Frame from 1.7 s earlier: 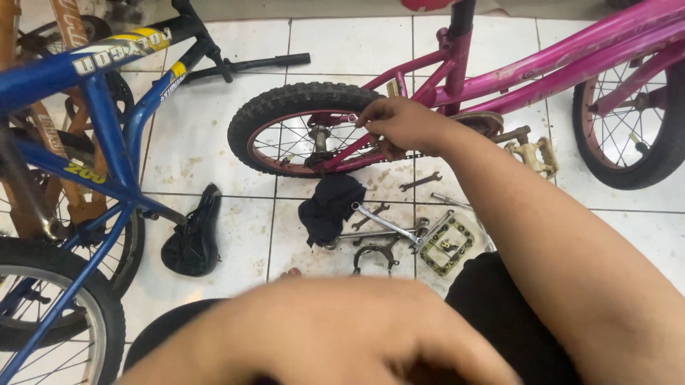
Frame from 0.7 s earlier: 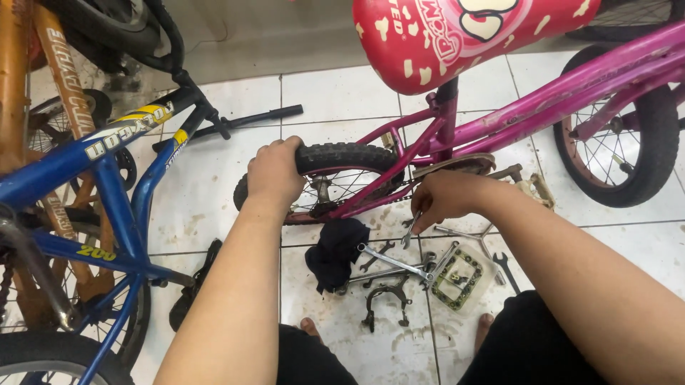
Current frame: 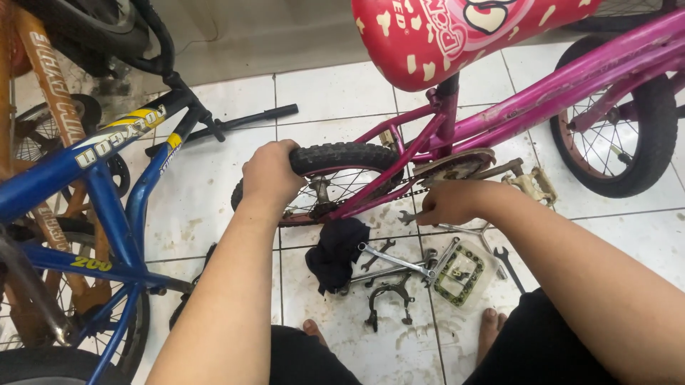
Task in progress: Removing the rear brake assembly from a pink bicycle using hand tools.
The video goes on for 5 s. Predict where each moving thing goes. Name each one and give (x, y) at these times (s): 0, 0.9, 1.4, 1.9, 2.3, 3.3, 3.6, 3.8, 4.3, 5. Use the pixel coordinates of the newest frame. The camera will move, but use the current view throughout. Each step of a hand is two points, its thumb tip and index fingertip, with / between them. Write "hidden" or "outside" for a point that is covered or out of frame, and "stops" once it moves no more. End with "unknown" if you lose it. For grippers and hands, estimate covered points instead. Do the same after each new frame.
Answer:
small silver open-end wrench: (412, 217) (459, 190) (504, 165) (506, 165) (435, 184) (393, 214) (417, 216) (431, 217) (395, 229) (350, 219)
left hand: (297, 184)/(296, 156) (302, 180)/(282, 155) (299, 181)/(282, 156) (299, 182)/(282, 157) (299, 179)/(284, 158) (297, 178)/(287, 158) (299, 179)/(288, 157) (299, 178)/(288, 155) (295, 180)/(290, 155) (290, 182)/(294, 161)
right hand: (422, 220)/(436, 223) (461, 199)/(469, 205) (500, 204)/(520, 184) (506, 198)/(518, 183) (429, 215)/(441, 200) (386, 242)/(408, 234) (424, 235)/(432, 233) (441, 232)/(446, 232) (406, 234)/(412, 233) (357, 223)/(359, 224)

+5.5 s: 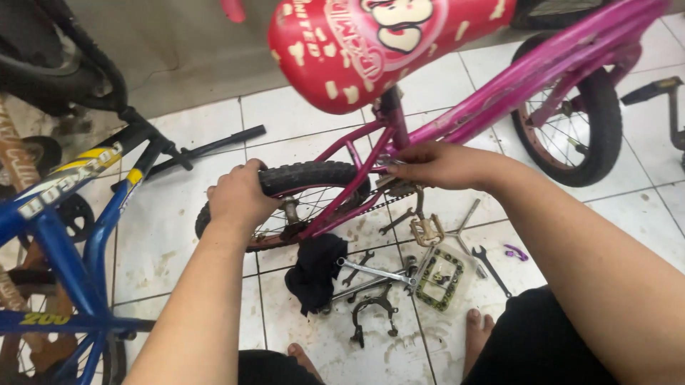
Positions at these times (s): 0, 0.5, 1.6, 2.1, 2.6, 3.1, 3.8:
pink child's bicycle: (402, 150) (391, 157) (396, 157) (397, 158) (396, 156) (389, 143) (371, 145)
small silver open-end wrench: (387, 163) (430, 163) (442, 112) (457, 112) (479, 213) (465, 280) (513, 284)
clear plastic box of nuts and bolts: (441, 279) (441, 279) (441, 279) (441, 279) (441, 279) (437, 271) (486, 261)
left hand: (275, 204)/(263, 173) (318, 197)/(280, 149) (293, 205)/(291, 181) (300, 204)/(291, 179) (291, 206)/(283, 189) (278, 215)/(244, 162) (275, 199)/(244, 185)
right hand: (394, 166)/(399, 181) (433, 176)/(426, 177) (462, 72)/(427, 84) (454, 92)/(449, 107) (469, 215)/(468, 221) (455, 284)/(462, 288) (505, 284)/(503, 284)

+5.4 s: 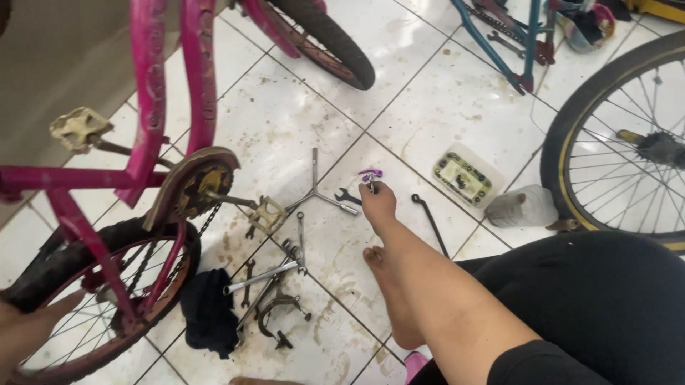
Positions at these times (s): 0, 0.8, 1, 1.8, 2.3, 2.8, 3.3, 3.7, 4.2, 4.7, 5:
pink child's bicycle: (144, 180) (138, 178) (138, 179) (116, 180) (117, 182) (99, 185) (92, 187) (102, 184) (113, 181) (100, 184) (108, 190)
small silver open-end wrench: (371, 184) (285, 207) (286, 205) (279, 225) hidden hidden hidden hidden hidden hidden (300, 222)
Y-shaped socket wrench: (314, 191) (314, 191) (305, 191) (312, 210) (312, 210) (312, 210) (312, 210) (312, 210) (312, 210) (318, 203) (326, 211)
dark double open-end wrench: (240, 222) (240, 222) (240, 222) (240, 222) (232, 224) (269, 242) (279, 243) stops
shiny silver combination wrench: (262, 277) (262, 277) (262, 277) (262, 277) (262, 277) (262, 277) (229, 284) (260, 280) (279, 267) (291, 270) (291, 270)
small dark open-end wrench: (248, 283) (248, 283) (248, 283) (248, 283) (248, 283) (248, 283) (228, 291) (231, 293) (237, 295) (246, 299) (246, 299)
left hand: (71, 299)/(54, 296) (61, 314)/outside (62, 317)/outside (51, 318)/outside (51, 317)/outside (42, 323)/outside (38, 330)/outside (45, 326)/outside (49, 319)/outside (37, 322)/outside (47, 314)/outside
right hand: (363, 187)/(366, 190) (287, 215)/(283, 185) (289, 211)/(290, 193) (277, 231)/(285, 222) (243, 240)/(239, 221) (275, 254)/(277, 237) (235, 325)/(215, 279) (263, 294)/(259, 267) (280, 276)/(291, 252) (294, 229)/(292, 215) (245, 181)/(256, 162)

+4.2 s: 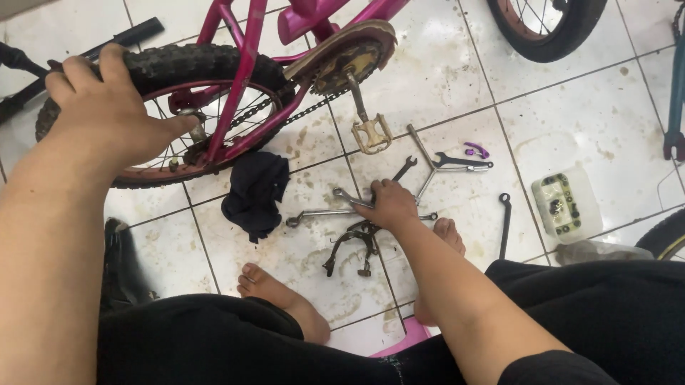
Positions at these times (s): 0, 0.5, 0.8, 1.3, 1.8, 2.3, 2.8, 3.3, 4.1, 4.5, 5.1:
pink child's bicycle: (316, 21) (312, 16) (313, 27) (311, 24) (324, 24) (326, 26) (329, 30) (333, 26) outside outside outside
shiny silver combination wrench: (355, 200) (372, 206) stops
small dark open-end wrench: (342, 204) (384, 216) (384, 216) (384, 216) hidden hidden hidden hidden hidden hidden hidden
left hand: (188, 119)/(102, 51) (185, 114)/(110, 51) (194, 113)/(129, 63) (183, 127)/(146, 73) (183, 114)/(162, 83) (178, 105)/(175, 78) (194, 102)/(192, 74) (99, 1)/outside outside outside outside
right hand: (358, 209)/(375, 194) (395, 176)/(398, 161) (419, 104)/(430, 92) outside outside outside outside outside outside outside outside

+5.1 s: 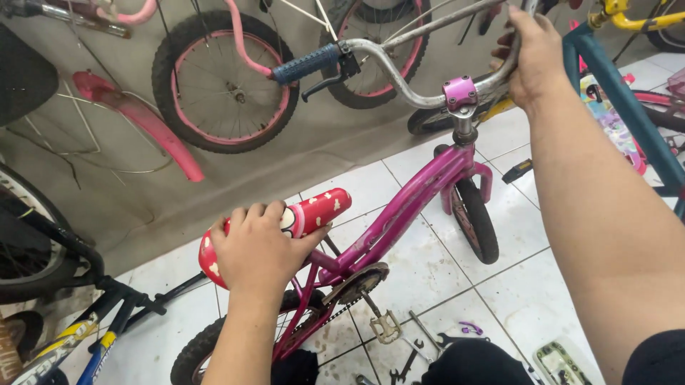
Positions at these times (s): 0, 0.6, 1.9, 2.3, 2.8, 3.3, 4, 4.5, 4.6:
pink child's bicycle: (342, 267) (342, 267) (342, 269) (338, 268) (334, 263) (333, 262) (322, 265) (312, 265) (311, 267)
left hand: (326, 230)/(278, 213) (328, 229)/(277, 214) (310, 240)/(278, 206) (288, 320)/(258, 338) (258, 347)/(286, 329) (266, 348)/(287, 339) (250, 355)/(272, 356) (222, 365)/(245, 367) (222, 365)/(245, 368)
right hand: (520, 12)/(512, 20) (552, 52)/(551, 51) (456, 167)/(446, 172) (455, 174)/(430, 170) (422, 185)/(409, 190) (422, 181)/(409, 189) (416, 177)/(402, 198) (404, 187)/(388, 201) (405, 190)/(389, 206)

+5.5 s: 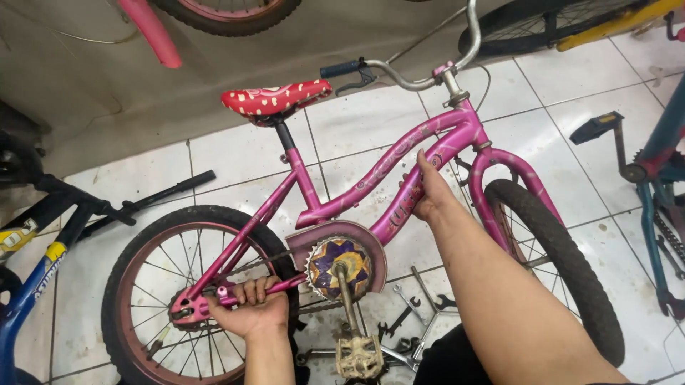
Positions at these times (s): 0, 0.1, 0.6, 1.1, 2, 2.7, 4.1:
pink child's bicycle: (319, 214) (320, 215) (324, 221) (324, 216) (314, 206) (310, 210) (306, 194)
left hand: (203, 301)/(235, 304) (205, 303)/(236, 303) (217, 299)/(245, 299) (225, 294)/(247, 291) (298, 327)/(315, 330) (246, 334)/(257, 327) (208, 353)/(221, 342)
right hand: (424, 150)/(409, 168) (420, 153)/(406, 172) (411, 170)/(403, 182) (404, 189)/(406, 190) (471, 205)/(463, 203) (493, 201)/(472, 197) (449, 195)/(441, 193)

